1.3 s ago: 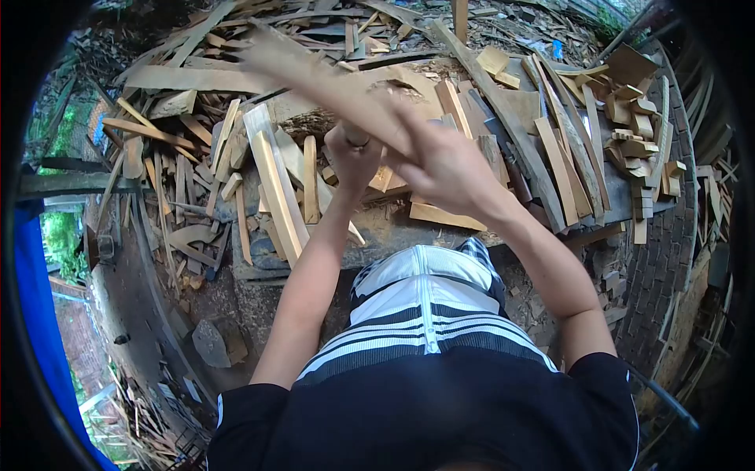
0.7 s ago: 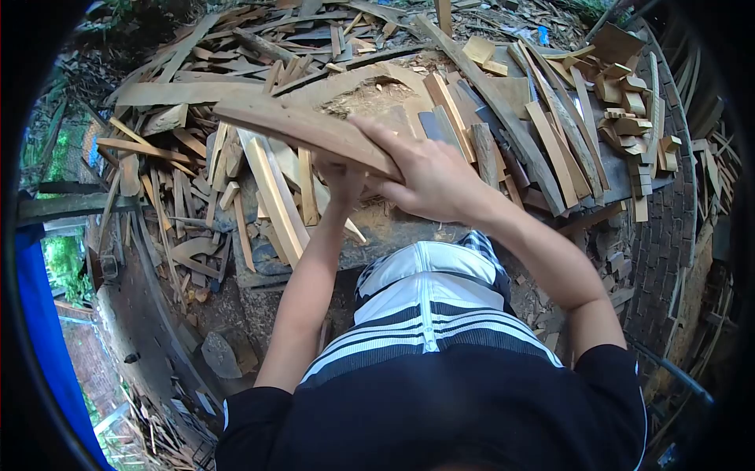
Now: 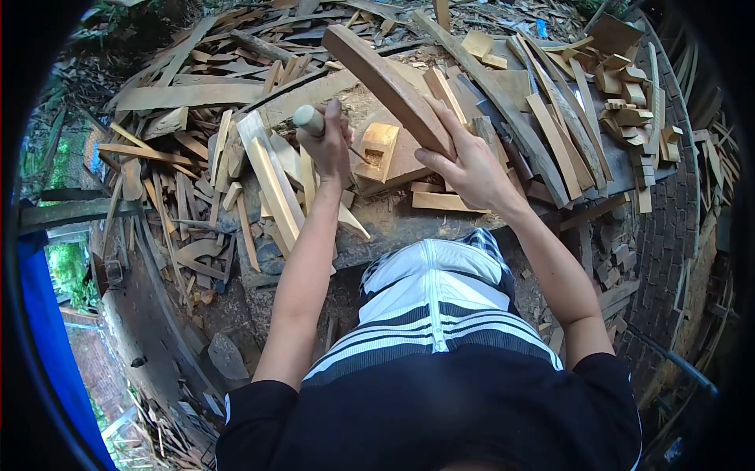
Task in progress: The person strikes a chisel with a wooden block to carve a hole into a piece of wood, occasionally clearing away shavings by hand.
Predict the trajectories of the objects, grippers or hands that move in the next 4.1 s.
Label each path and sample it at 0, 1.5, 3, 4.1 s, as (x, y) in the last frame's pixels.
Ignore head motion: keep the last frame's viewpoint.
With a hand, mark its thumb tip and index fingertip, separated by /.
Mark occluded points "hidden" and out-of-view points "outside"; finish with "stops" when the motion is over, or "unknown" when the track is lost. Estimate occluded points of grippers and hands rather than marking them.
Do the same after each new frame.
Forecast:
long wooden striking block: (389, 89) (340, 81) (315, 133) (299, 105)
wooden-handled chisel: (323, 130) (311, 164) (316, 165) (338, 145)
left hand: (332, 102)/(332, 117) (314, 132)/(318, 150) (346, 146)/(331, 128) (363, 127)/(352, 121)
right hand: (421, 154)/(433, 99) (390, 154)/(386, 82) (385, 181)/(358, 113) (388, 158)/(357, 84)

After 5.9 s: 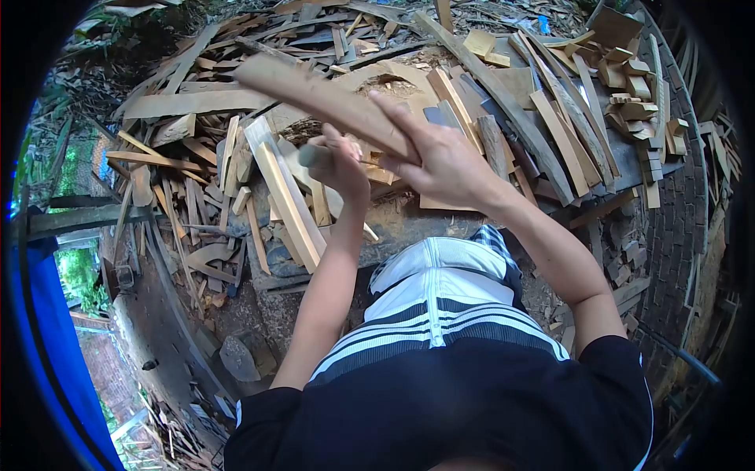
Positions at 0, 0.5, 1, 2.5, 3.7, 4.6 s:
long wooden striking block: (328, 104) (376, 97) (370, 97) (374, 93) (338, 69) (380, 64)
wooden-handled chisel: (321, 157) (325, 140) (330, 134) (338, 134) (333, 127) (343, 125)
left hand: (329, 128)/(337, 136) (331, 120)/(328, 123) (337, 108)/(345, 123) (350, 109)/(354, 124) (347, 106)/(353, 120) (366, 111)/(361, 119)
right hand: (389, 162)/(378, 92) (420, 159)/(422, 92) (419, 159)/(417, 92) (417, 159)/(421, 93) (386, 136)/(384, 70) (422, 135)/(427, 65)

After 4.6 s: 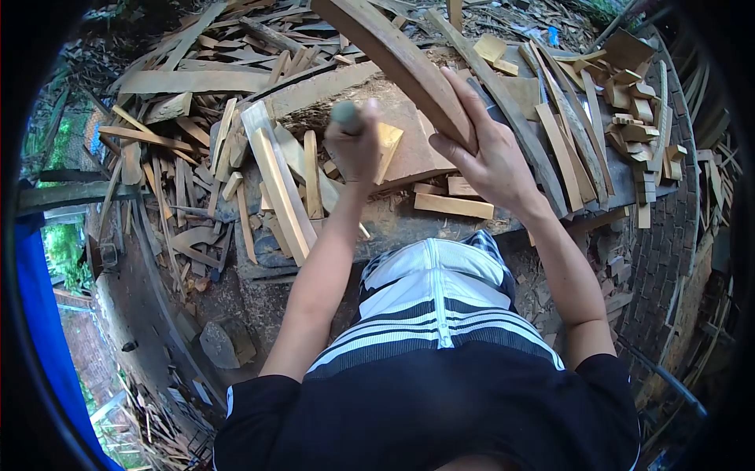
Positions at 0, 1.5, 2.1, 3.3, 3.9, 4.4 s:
long wooden striking block: (401, 64) (380, 81) (360, 61) (361, 79) (382, 99) (417, 99)
wooden-handled chisel: (349, 120) (303, 142) (348, 126) (337, 133) (365, 144) (351, 161)
left hand: (375, 108)/(368, 115) (293, 112)/(300, 132) (371, 107)/(367, 116) (355, 113)/(357, 128) (384, 121)/(373, 129) (353, 169)/(356, 137)
right hand: (435, 142)/(449, 71) (422, 154)/(430, 85) (403, 149)/(410, 55) (416, 169)/(421, 84) (430, 179)/(437, 106) (442, 172)/(456, 114)

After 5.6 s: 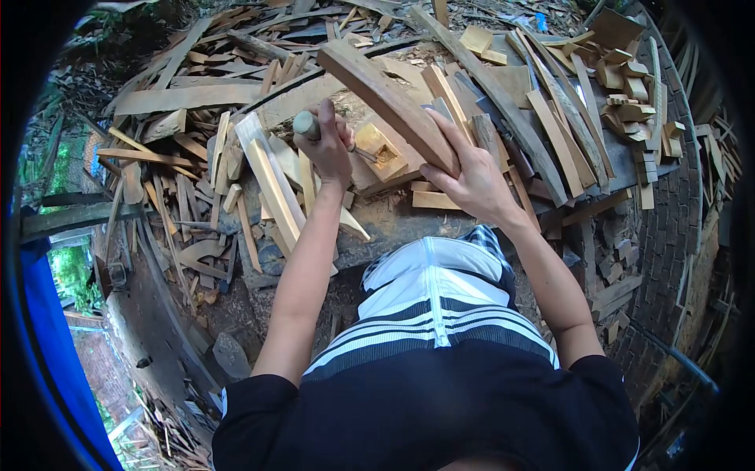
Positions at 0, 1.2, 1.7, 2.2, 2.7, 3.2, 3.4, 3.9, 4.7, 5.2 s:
long wooden striking block: (390, 104) (397, 70) (391, 73) (335, 62) (335, 97) (306, 56) (312, 70) (365, 63) (332, 23) (341, 83)
wooden-handled chisel: (323, 133) (309, 148) (361, 127) (366, 124) (349, 126) (336, 112) (330, 110) (313, 128) (362, 115) (346, 113)
left hand: (325, 100)/(328, 120) (293, 118)/(299, 133) (384, 108)/(374, 116) (391, 117)/(383, 109) (372, 100)/(369, 97) (354, 97)/(359, 100) (350, 92)/(352, 97) (315, 98)/(314, 115) (392, 103)/(382, 106) (366, 92)/(368, 92)
right hand: (427, 171)/(433, 109) (423, 142)/(435, 86) (426, 149)/(433, 90) (414, 144)/(399, 55) (401, 145)/(385, 76) (380, 136)/(367, 61) (377, 122)/(366, 48) (404, 124)/(410, 66) (391, 115)/(396, 22) (405, 129)/(389, 65)

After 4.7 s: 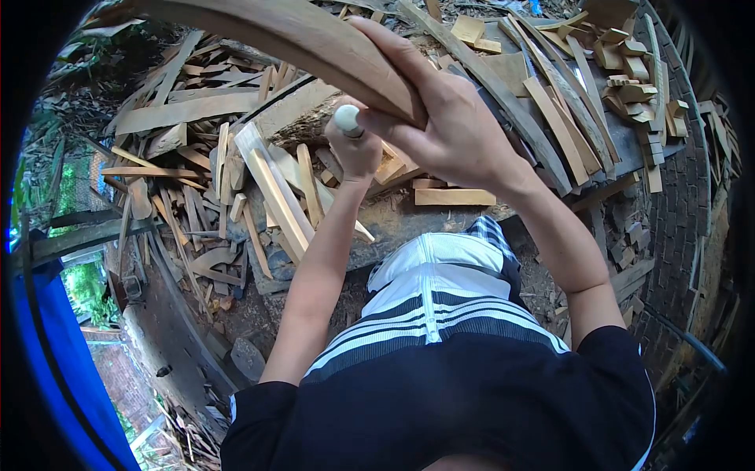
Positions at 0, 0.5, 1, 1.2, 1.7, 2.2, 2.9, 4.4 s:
long wooden striking block: (295, 42) (318, 97) (336, 77) (343, 81) (317, 106) (333, 64) (293, 54) (247, 108)
wooden-handled chisel: (349, 122) (333, 122) (306, 141) (313, 137) (346, 139) (308, 139) (337, 135) (337, 163)
left hand: (378, 108)/(369, 111) (351, 99)/(353, 99) (318, 112)/(318, 129) (332, 111)/(329, 125) (364, 115)/(356, 118) (303, 113)/(304, 130) (351, 112)/(349, 125) (372, 152)/(331, 133)
right hand: (367, 127)/(360, 31) (388, 136)/(366, 72) (384, 142)/(379, 78) (389, 142)/(389, 78) (394, 148)/(367, 70) (385, 139)/(379, 68) (368, 138)/(359, 29) (380, 180)/(348, 69)

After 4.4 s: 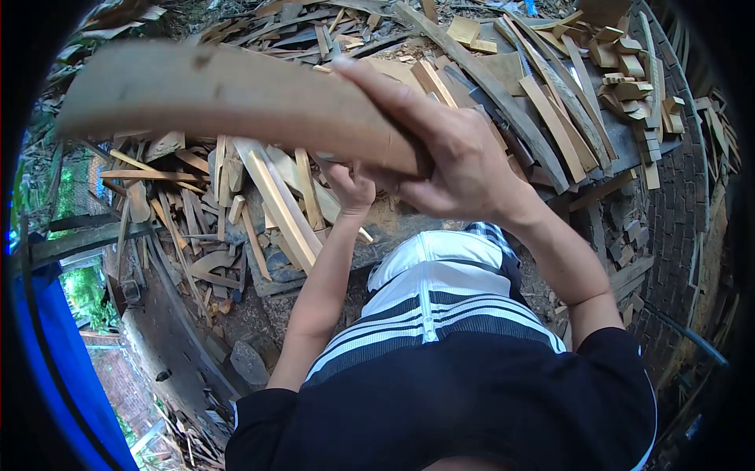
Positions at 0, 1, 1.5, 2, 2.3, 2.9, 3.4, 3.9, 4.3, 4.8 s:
long wooden striking block: (248, 101) (354, 96) (316, 184) (364, 72) (360, 70) (270, 110) (322, 140) (341, 114) (356, 96) (306, 66)
wooden-handled chisel: (335, 161) (314, 157) (329, 154) (318, 146) (321, 139) hidden hidden (332, 157) (323, 153) (339, 144)
left hand: (369, 151)/(329, 132) (322, 126)/(327, 149) (375, 141)/(353, 125) (313, 123)/(313, 129) (341, 122)/(324, 126) (366, 141)/(333, 126) (352, 140)/(331, 133) (355, 127)/(353, 143) (348, 121)/(346, 137) (364, 121)/(361, 136)
right hand: (378, 173)/(347, 62) (409, 160)/(406, 89) (405, 205)/(351, 142) (413, 152)/(415, 77) (410, 149)/(414, 71) (385, 176)/(354, 88) (400, 186)/(367, 116) unknown

